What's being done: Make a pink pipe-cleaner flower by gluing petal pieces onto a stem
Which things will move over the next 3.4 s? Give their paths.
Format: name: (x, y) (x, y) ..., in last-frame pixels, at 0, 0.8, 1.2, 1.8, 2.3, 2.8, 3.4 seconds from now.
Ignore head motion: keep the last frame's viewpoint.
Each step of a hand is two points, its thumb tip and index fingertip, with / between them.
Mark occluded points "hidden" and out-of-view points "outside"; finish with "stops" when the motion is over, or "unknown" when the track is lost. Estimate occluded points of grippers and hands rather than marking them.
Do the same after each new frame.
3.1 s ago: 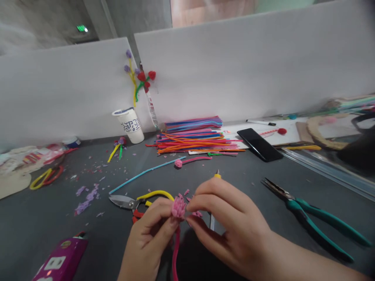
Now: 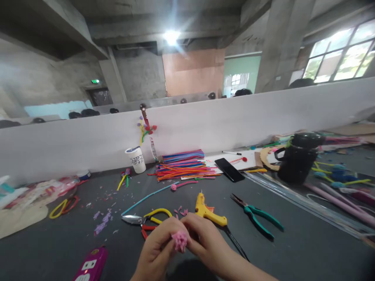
pink pipe-cleaner flower with stem: (180, 241) (174, 213) (180, 219) (182, 221) (182, 219) (184, 218) (186, 215)
left hand: (181, 239)/(190, 250) (173, 216)/(174, 207) (179, 226)/(181, 216) (181, 226)/(182, 221) (185, 219)/(183, 222) (187, 218)/(185, 221) (190, 214)/(185, 221)
right hand: (182, 239)/(180, 239) (182, 208)/(175, 209) (189, 217)/(181, 210) (191, 225)/(185, 213) (192, 224)/(185, 215) (191, 220)/(185, 214) (189, 220)/(186, 214)

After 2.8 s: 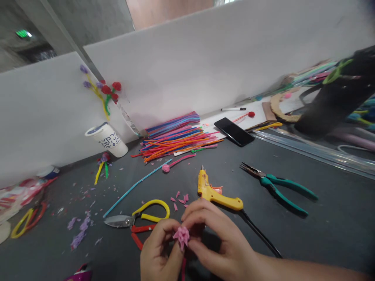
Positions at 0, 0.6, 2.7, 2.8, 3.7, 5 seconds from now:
pink pipe-cleaner flower with stem: (182, 237) (184, 224) (187, 231) (187, 229) (183, 230) (169, 214)
left hand: (188, 234)/(185, 234) (191, 224)/(184, 229) unknown
right hand: (194, 238)/(182, 237) (191, 229)/(185, 225) (190, 232)/(189, 230) (190, 233)/(189, 227) (191, 229)/(185, 213) (202, 201)/(199, 199)

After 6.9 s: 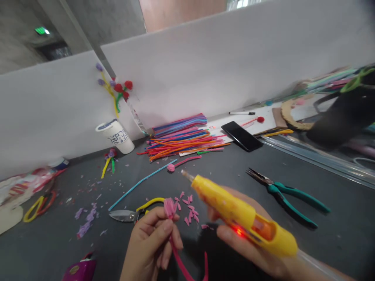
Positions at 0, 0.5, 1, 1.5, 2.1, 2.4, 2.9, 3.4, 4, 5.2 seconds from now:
pink pipe-cleaner flower with stem: (170, 209) (162, 205) (163, 204) (162, 204) (150, 202) (165, 199) (159, 193) (157, 192) (156, 194) (156, 197)
yellow hot glue gun: (243, 219) (220, 241) (218, 241) (216, 242) (204, 196) (207, 197) (205, 183) stops
left hand: (176, 217)/(179, 221) (168, 211)/(167, 217) (168, 211)/(167, 217) (168, 210)/(166, 218) (152, 209)/(154, 219) (168, 205)/(168, 211) (161, 198)/(163, 205) (158, 196)/(161, 203) (161, 200)/(164, 204) (161, 204)/(161, 210)
right hand: (210, 221)/(211, 222) (205, 240)/(210, 254) unknown

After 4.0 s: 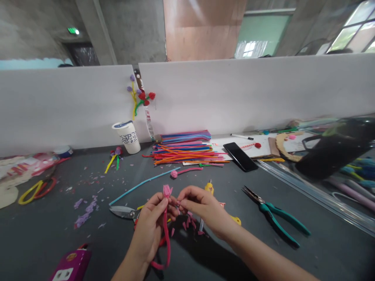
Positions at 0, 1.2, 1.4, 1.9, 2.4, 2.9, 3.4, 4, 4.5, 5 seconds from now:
pink pipe-cleaner flower with stem: (167, 192) (168, 195) (175, 199) (183, 208) (182, 208) (180, 206) (181, 208) (183, 210) (180, 208) (183, 214)
small pink petal piece: (179, 203) (179, 203) (184, 208) (187, 209) (185, 208) (185, 210) (188, 213) (190, 214) (186, 209) (188, 215)
left hand: (172, 198)/(173, 203) (171, 201)/(171, 207) (178, 206)/(176, 212) (184, 214)/(183, 221) (184, 214)/(183, 221) (181, 213)/(181, 217) (180, 215)/(183, 216) (181, 220)/(189, 218) (181, 216)/(181, 219) (183, 222)/(183, 220)
right hand: (179, 201)/(179, 203) (186, 207)/(182, 207) (188, 206)/(187, 208) (187, 208)/(188, 212) (187, 207)/(187, 212) (189, 207)/(190, 214) (191, 208)/(190, 213) (191, 210)/(193, 217) (189, 211)/(188, 214) (197, 228)/(188, 233)

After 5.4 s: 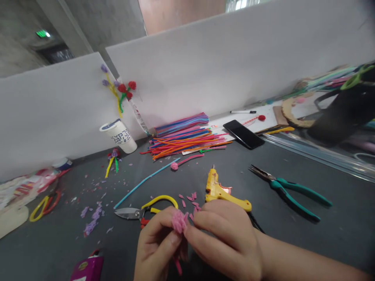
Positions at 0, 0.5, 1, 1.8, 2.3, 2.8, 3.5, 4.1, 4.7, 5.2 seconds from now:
pink pipe-cleaner flower with stem: (179, 222) (181, 241) (179, 240) (176, 234) (178, 229) (177, 229) (177, 228) (172, 224) (150, 213) (153, 199)
yellow hot glue gun: (218, 191) (218, 191) (218, 191) (218, 191) (218, 191) (218, 191) (218, 191) (218, 191) (208, 187) (204, 236)
left hand: (181, 231)/(182, 234) (181, 250)/(188, 245) (179, 252)/(182, 239) (178, 237)/(180, 239) (179, 235)/(181, 236) (178, 232)/(180, 233) (179, 231)/(181, 232) (172, 224)/(175, 232) (155, 216)/(156, 220) (156, 209)/(160, 215)
right hand: (203, 245)/(185, 239) (198, 241)/(191, 246) (194, 233)/(187, 243) (191, 230)/(189, 240) (188, 225)/(189, 236) (187, 223)/(188, 234) (187, 224)/(189, 236) (204, 180)/(205, 187) (227, 193)/(216, 191) (196, 242)/(200, 239)

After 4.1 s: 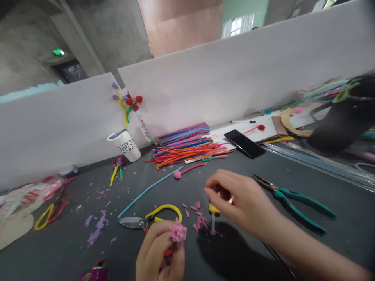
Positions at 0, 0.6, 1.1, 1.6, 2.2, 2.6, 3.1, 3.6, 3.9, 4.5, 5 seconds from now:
pink pipe-cleaner flower with stem: (178, 232) (157, 221) (159, 207) (160, 208) (160, 208) (160, 208) (160, 207) (159, 206) (163, 201) (172, 199) (169, 199)
yellow hot glue gun: (215, 204) (212, 197) (212, 242) (210, 243) (209, 244) (208, 243) (208, 244) (207, 241) (209, 200) (226, 200) (226, 200)
left hand: (178, 232)/(182, 240) (161, 224)/(163, 227) (162, 217)/(166, 224) (163, 217)/(167, 224) (164, 216)/(167, 222) (164, 216)/(167, 221) (164, 215)/(167, 220) (164, 214)/(166, 221) (168, 208)/(167, 217) (179, 204)/(177, 212) (176, 204)/(176, 211)
right hand: (207, 189)/(209, 196) (230, 202)/(220, 200) (202, 250)/(206, 248) (200, 245)/(217, 252) (204, 229)/(218, 251) (202, 228)/(217, 252) (206, 228)/(219, 250) (201, 233)/(217, 249) (221, 206)/(217, 203) (211, 208)/(210, 214) (196, 220)/(197, 223)

